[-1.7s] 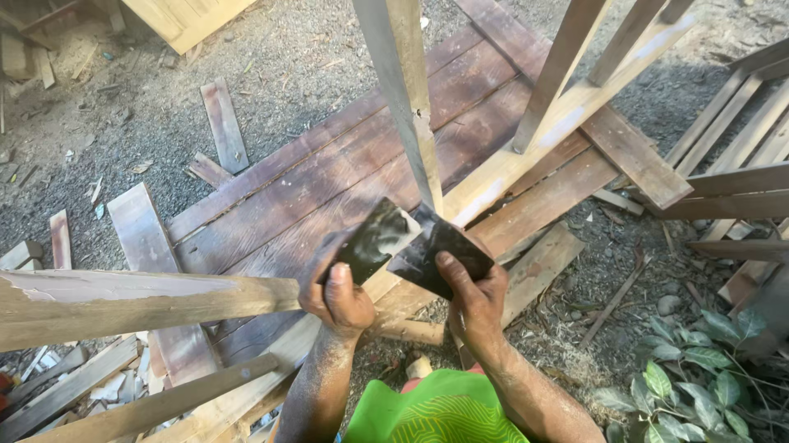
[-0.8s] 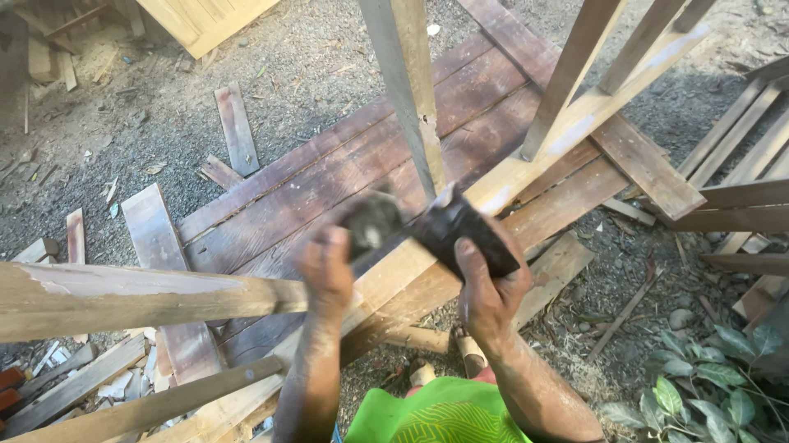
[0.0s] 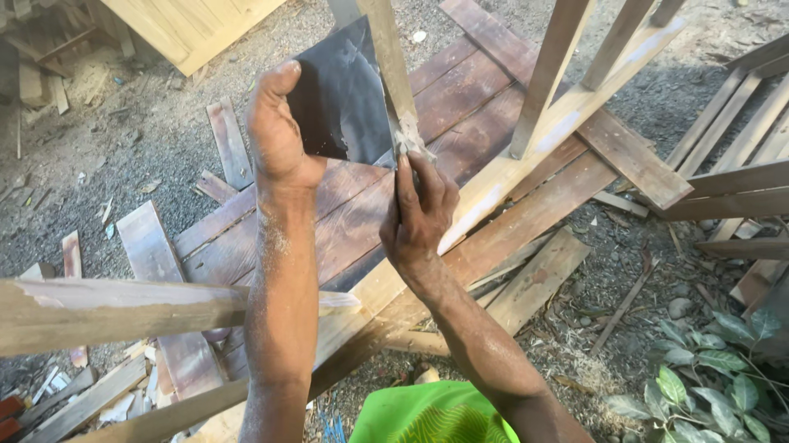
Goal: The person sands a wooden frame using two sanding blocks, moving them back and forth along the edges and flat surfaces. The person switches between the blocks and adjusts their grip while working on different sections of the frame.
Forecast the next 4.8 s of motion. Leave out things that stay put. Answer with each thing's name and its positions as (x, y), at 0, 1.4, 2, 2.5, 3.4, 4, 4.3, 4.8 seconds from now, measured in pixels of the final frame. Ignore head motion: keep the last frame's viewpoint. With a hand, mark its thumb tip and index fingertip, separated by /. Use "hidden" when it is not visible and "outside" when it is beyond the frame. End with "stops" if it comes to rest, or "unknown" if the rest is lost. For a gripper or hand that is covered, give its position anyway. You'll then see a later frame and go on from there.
large dark metal scraper plate: (340, 96) (357, 147) (408, 279) (404, 290) (439, 268) (456, 273) (471, 288) (459, 303)
small dark metal scraper plate: (408, 158) (461, 237) (460, 267) (449, 284) (506, 267) (519, 259) (511, 294) (522, 250)
left hand: (286, 71)/(311, 64) (302, 133)/(321, 120) (401, 307)/(385, 275) (379, 289)/(388, 278) (444, 272)/(413, 259) (430, 263)/(433, 251) (440, 277)/(438, 265) (434, 299)/(439, 283)
right hand: (402, 187)/(404, 155) (466, 246)/(475, 213) (476, 281)/(473, 245) (456, 309)/(439, 291) (529, 278)/(512, 253) (504, 241)/(499, 244) (492, 281)/(490, 277) (533, 229)/(529, 232)

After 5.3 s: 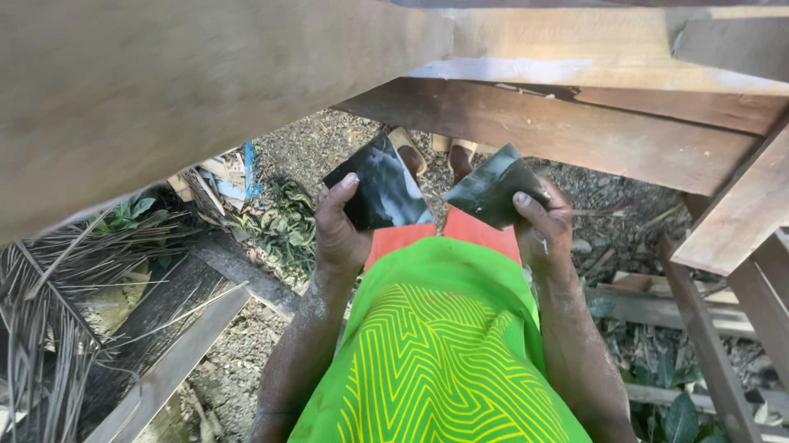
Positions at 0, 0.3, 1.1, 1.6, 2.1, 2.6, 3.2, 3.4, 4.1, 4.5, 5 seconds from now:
large dark metal scraper plate: (378, 185) (383, 165) (401, 156) (415, 161) (414, 194) (414, 223) (417, 198) (417, 189) (437, 194) (440, 238) (399, 170)
small dark metal scraper plate: (496, 190) (484, 207) (469, 198) (456, 194) (466, 195) (476, 197) (454, 203) (484, 207) (491, 202) (473, 257) (486, 211)
left hand: (353, 182)/(368, 165) (360, 168)/(375, 155) (383, 170)/(398, 162) (405, 180)/(422, 171) (412, 204)/(420, 199) (410, 214)/(415, 213) (397, 180)/(412, 180) (397, 172)/(414, 166) (419, 177)/(434, 174) (435, 203)/(449, 206) (365, 165)/(383, 156)
right hand: (522, 200)/(515, 179) (499, 209)/(501, 198) (485, 197)/(483, 188) (472, 188)/(470, 180) (477, 197)/(477, 183) (491, 195)/(492, 181) (453, 223)/(455, 210) (494, 227)/(497, 203) (493, 237)/(498, 211) (469, 241)/(485, 236) (496, 209)/(501, 196)

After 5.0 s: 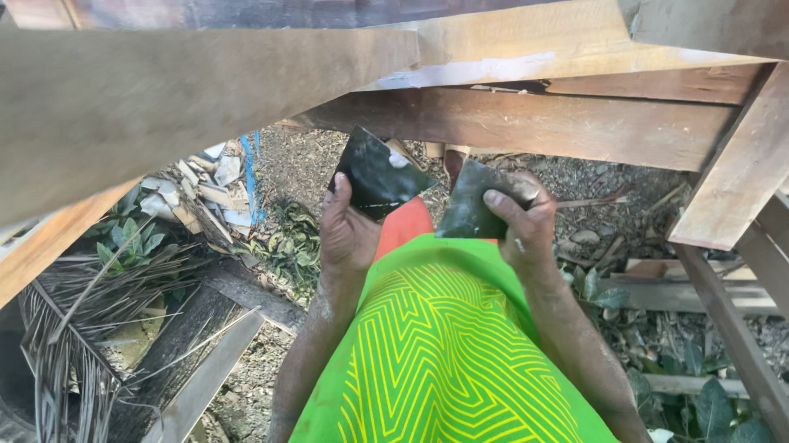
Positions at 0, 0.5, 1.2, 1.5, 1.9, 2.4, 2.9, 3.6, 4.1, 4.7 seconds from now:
large dark metal scraper plate: (378, 175) (345, 177) (270, 183) outside hidden hidden outside outside outside outside
small dark metal scraper plate: (482, 202) (421, 198) (517, 147) outside outside outside outside outside outside outside
left hand: (341, 176)/(359, 162) (329, 183)/(340, 160) (197, 188)/(238, 167) unknown
right hand: (492, 198)/(496, 183) (428, 198)/(437, 184) (506, 156)/(543, 140) (403, 64)/(442, 10) outside outside outside (306, 70)/(214, 38) (275, 20)/outside (301, 6)/(215, 11)

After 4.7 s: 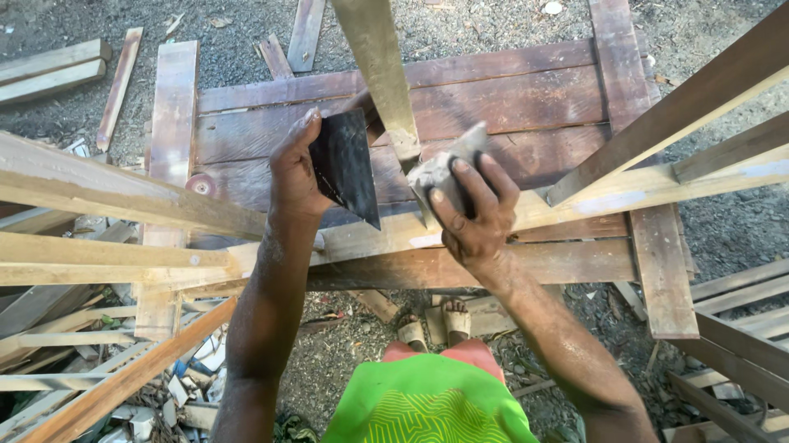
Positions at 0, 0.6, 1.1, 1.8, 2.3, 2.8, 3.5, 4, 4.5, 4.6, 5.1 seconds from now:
large dark metal scraper plate: (346, 165) (352, 169) (360, 160) (385, 160) (381, 168) (375, 165) (346, 257) (321, 284) (392, 291) (422, 309) (508, 298)
small dark metal scraper plate: (449, 175) (431, 149) (435, 201) (432, 183) (426, 170) (411, 184) (422, 294) (347, 306) (464, 291) (509, 294) (541, 346)
left hand: (311, 112)/(339, 109) (315, 123)/(342, 124) (332, 118)/(365, 118) (367, 125)/(407, 121) (363, 133)/(411, 124) (356, 132)/(402, 124) (317, 235)/(332, 230) (316, 288)/(329, 263) (374, 272)/(391, 264) (409, 279)/(430, 272) (514, 272)/(526, 269)
right hand: (435, 192)/(429, 190) (443, 183)/(439, 148) (437, 218)/(464, 179) (408, 203)/(455, 165) (385, 203)/(438, 163) (402, 216)/(416, 168) (438, 303)/(439, 262) (369, 342)/(355, 334) (475, 311)/(473, 294) (534, 279)/(531, 279) (564, 328)/(561, 331)

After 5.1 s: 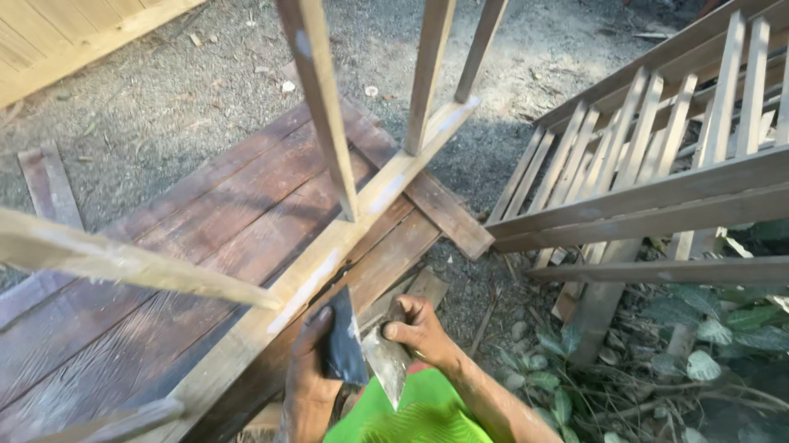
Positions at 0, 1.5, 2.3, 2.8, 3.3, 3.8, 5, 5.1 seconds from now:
large dark metal scraper plate: (341, 337) (384, 315) (393, 307) (370, 295) (386, 287) (388, 296) stops
small dark metal scraper plate: (388, 354) (463, 317) (443, 282) (442, 130) (419, 100) (399, 74) (373, 75) (372, 72)
left hand: (331, 314)/(342, 304) (363, 326)/(367, 310) (389, 323)/(382, 309) (356, 303)/(362, 298) (376, 299)/(394, 300) (378, 308)/(397, 304) stops
right hand: (390, 329)/(400, 331) (470, 318)/(463, 304) (453, 281)/(450, 272) (438, 120)/(431, 130) (406, 90)/(406, 93) (400, 92)/(401, 86) (386, 98)/(380, 92) (386, 98)/(380, 91)

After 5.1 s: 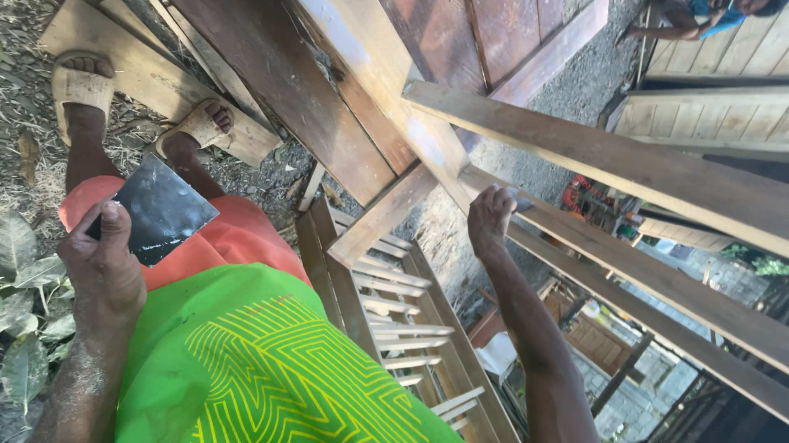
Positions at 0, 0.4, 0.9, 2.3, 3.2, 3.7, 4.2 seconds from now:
large dark metal scraper plate: (158, 212) (161, 209) (142, 221) (356, 201) (365, 205) (305, 180) (247, 207)
small dark metal scraper plate: (514, 202) (515, 193) (493, 185) (398, 221) (402, 213) (487, 195) (492, 195)
left hand: (109, 199)/(132, 228) (108, 201)/(128, 238) (89, 215)/(130, 229) (351, 189)/(361, 183) (374, 197)/(381, 178) (298, 174)/(300, 159) (231, 201)/(239, 188)
right hand: (477, 208)/(487, 202) (477, 203)/(488, 196) (476, 211)/(487, 203) (394, 235)/(399, 211) (408, 220)/(406, 209) (460, 200)/(466, 186) (463, 199)/(473, 192)

